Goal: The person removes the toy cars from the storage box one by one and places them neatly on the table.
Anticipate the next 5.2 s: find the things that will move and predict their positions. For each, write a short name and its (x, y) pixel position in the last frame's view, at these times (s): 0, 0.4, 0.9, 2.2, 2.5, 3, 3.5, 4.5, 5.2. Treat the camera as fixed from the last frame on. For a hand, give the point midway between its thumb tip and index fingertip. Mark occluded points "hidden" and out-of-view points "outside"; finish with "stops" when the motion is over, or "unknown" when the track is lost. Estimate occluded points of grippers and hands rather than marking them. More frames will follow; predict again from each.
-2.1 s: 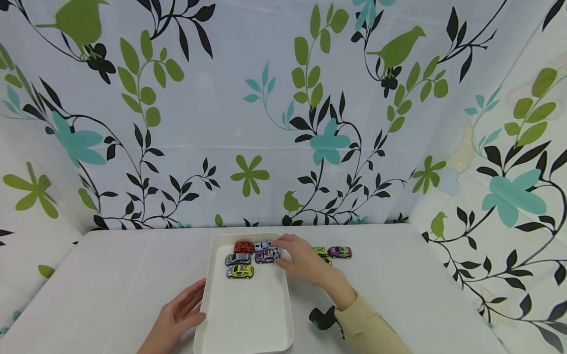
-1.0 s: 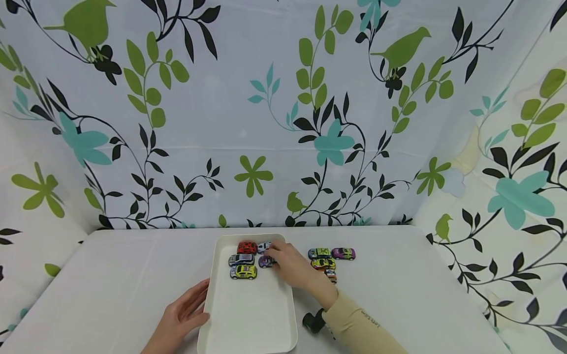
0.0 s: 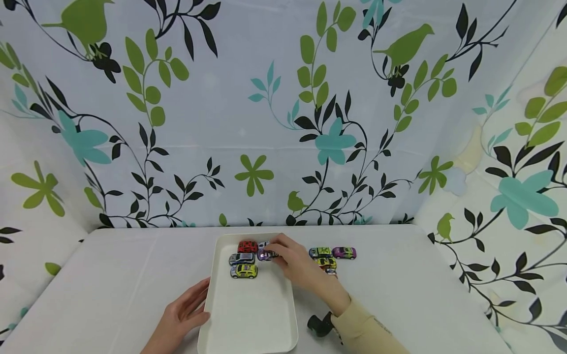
purple and white toy car: (268, 255) (292, 249) (330, 248) (348, 261) stops
right hand: (264, 254) (287, 250) (325, 249) (343, 259) (344, 258) (341, 254) (311, 251) (265, 246) (264, 250)

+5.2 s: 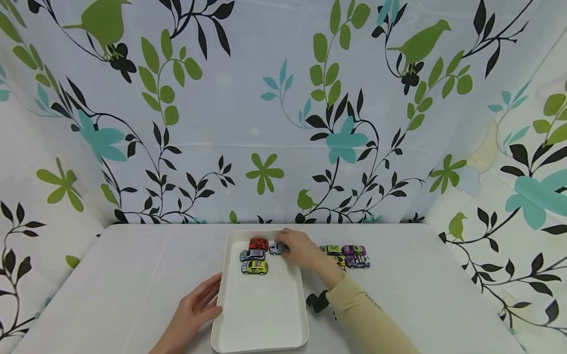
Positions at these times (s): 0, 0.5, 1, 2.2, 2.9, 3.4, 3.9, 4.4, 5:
white and silver toy car: (279, 248) (279, 245) (296, 248) (354, 265) (362, 269) stops
right hand: (274, 247) (273, 244) (289, 247) (348, 264) (357, 266) (357, 269) (357, 270) (351, 269) (319, 265)

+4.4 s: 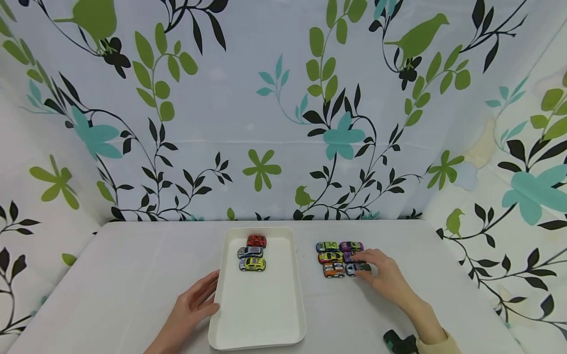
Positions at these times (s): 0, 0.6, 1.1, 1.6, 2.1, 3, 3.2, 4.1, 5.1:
yellow toy car: (252, 265) (252, 265) (252, 265) (252, 265) (251, 263) (265, 269) (272, 265) (321, 251) (376, 245)
right hand: (348, 265) (316, 262) (287, 258) (255, 259) (249, 264) (263, 268) (270, 264) (319, 249) (375, 243)

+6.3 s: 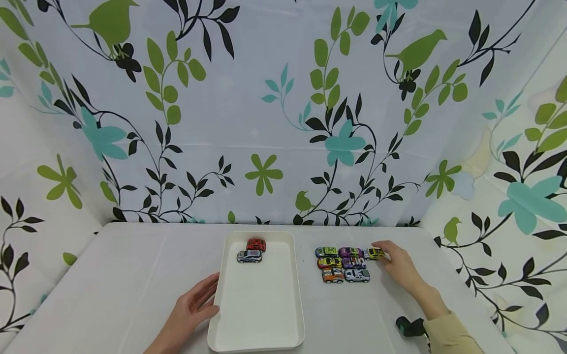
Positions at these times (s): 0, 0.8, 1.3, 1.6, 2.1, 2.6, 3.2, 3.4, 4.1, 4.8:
gray and blue toy car: (249, 256) (249, 256) (249, 256) (249, 256) (249, 256) (250, 262) (260, 262) (269, 259) (310, 259) (356, 260)
right hand: (372, 250) (310, 250) (258, 248) (246, 252) (247, 256) (249, 261) (259, 262) (265, 259) (305, 258) (352, 257)

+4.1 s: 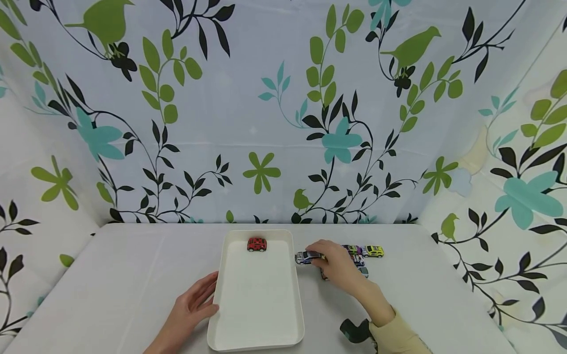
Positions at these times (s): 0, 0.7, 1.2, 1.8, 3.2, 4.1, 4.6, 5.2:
gray and blue toy car: (308, 257) (354, 257) (371, 258) (377, 261) hidden (375, 261) stops
right hand: (304, 256) (351, 254) (367, 256) (374, 258) (336, 252) (259, 239) (252, 244) (253, 254)

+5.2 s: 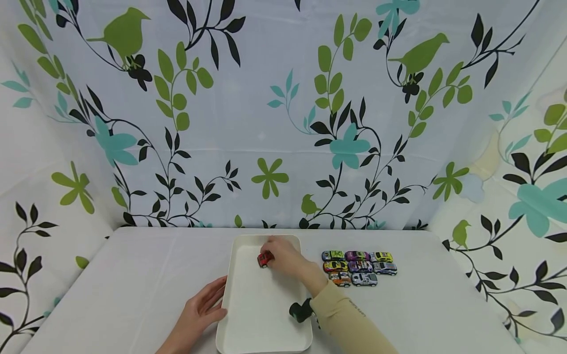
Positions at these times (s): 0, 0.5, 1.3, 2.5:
red toy car: (265, 259) (272, 262) (323, 262) (387, 279)
right hand: (261, 258) (268, 262) (315, 263) (379, 279)

